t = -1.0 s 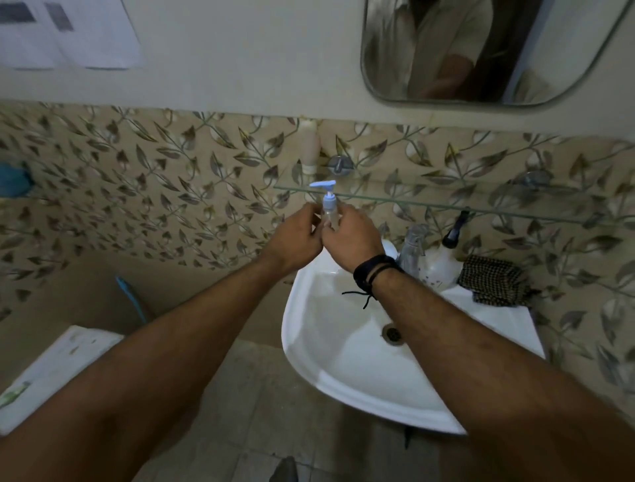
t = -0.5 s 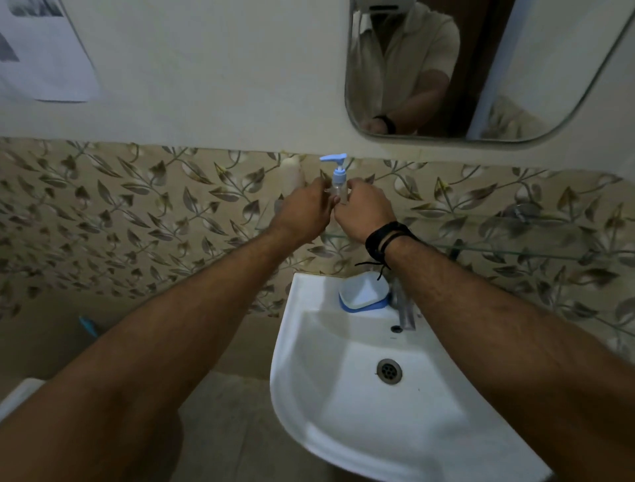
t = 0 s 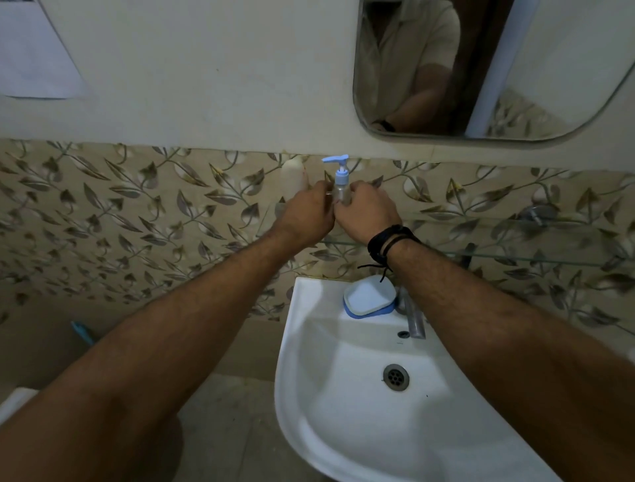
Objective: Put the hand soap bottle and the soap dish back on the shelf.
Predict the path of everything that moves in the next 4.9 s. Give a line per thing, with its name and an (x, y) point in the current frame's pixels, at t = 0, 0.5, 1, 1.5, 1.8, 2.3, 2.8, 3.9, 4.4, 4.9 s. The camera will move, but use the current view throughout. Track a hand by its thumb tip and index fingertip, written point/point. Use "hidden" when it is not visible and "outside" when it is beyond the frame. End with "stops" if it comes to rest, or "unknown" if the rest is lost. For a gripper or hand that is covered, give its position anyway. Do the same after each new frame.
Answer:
white soap dish: (370, 295) (370, 295) (370, 295) (370, 295) (370, 295) (365, 287) (362, 287) (385, 314) (411, 229) (403, 216)
left hand: (335, 199)/(331, 187) (336, 201)/(331, 189) (342, 217)/(340, 208) (355, 298)/(356, 295) (355, 304)/(344, 301) (354, 296)/(340, 289) (346, 294)/(337, 284) (353, 305)/(342, 300) (382, 227)/(373, 224) (374, 212)/(366, 205)
right hand: (336, 197)/(344, 200) (336, 202)/(348, 204) (351, 224)/(360, 200) (364, 302)/(370, 285) (357, 307)/(387, 288) (364, 299)/(389, 283) (366, 299)/(385, 282) (421, 314)/(418, 297) (448, 229)/(449, 219) (433, 217)/(438, 212)

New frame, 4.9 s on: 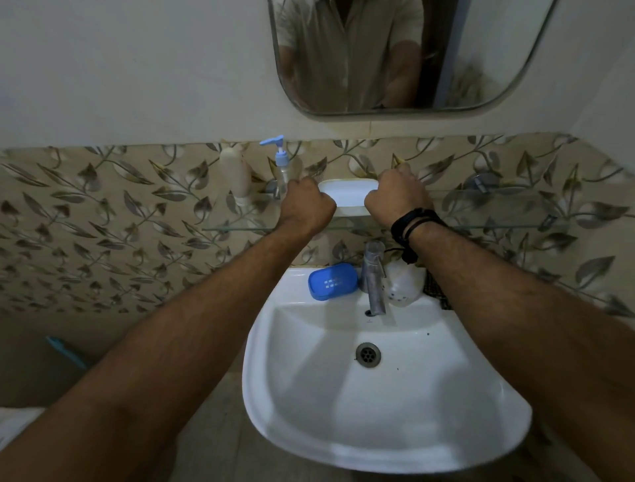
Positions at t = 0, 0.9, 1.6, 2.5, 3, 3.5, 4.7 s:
blue slotted soap dish: (333, 281) (333, 281) (333, 281) (321, 284) (318, 321) (374, 300) (450, 200)
left hand: (319, 194)/(313, 188) (327, 197)/(320, 191) (315, 290)/(312, 294) (307, 290)/(299, 283) (299, 327)/(293, 312) (347, 300)/(335, 285) (431, 207)/(415, 195)
right hand: (376, 194)/(382, 189) (377, 200)/(381, 187) (326, 308)/(329, 293) (332, 287)/(349, 274) (336, 326)/(341, 320) (406, 294)/(407, 281) (478, 192)/(481, 184)

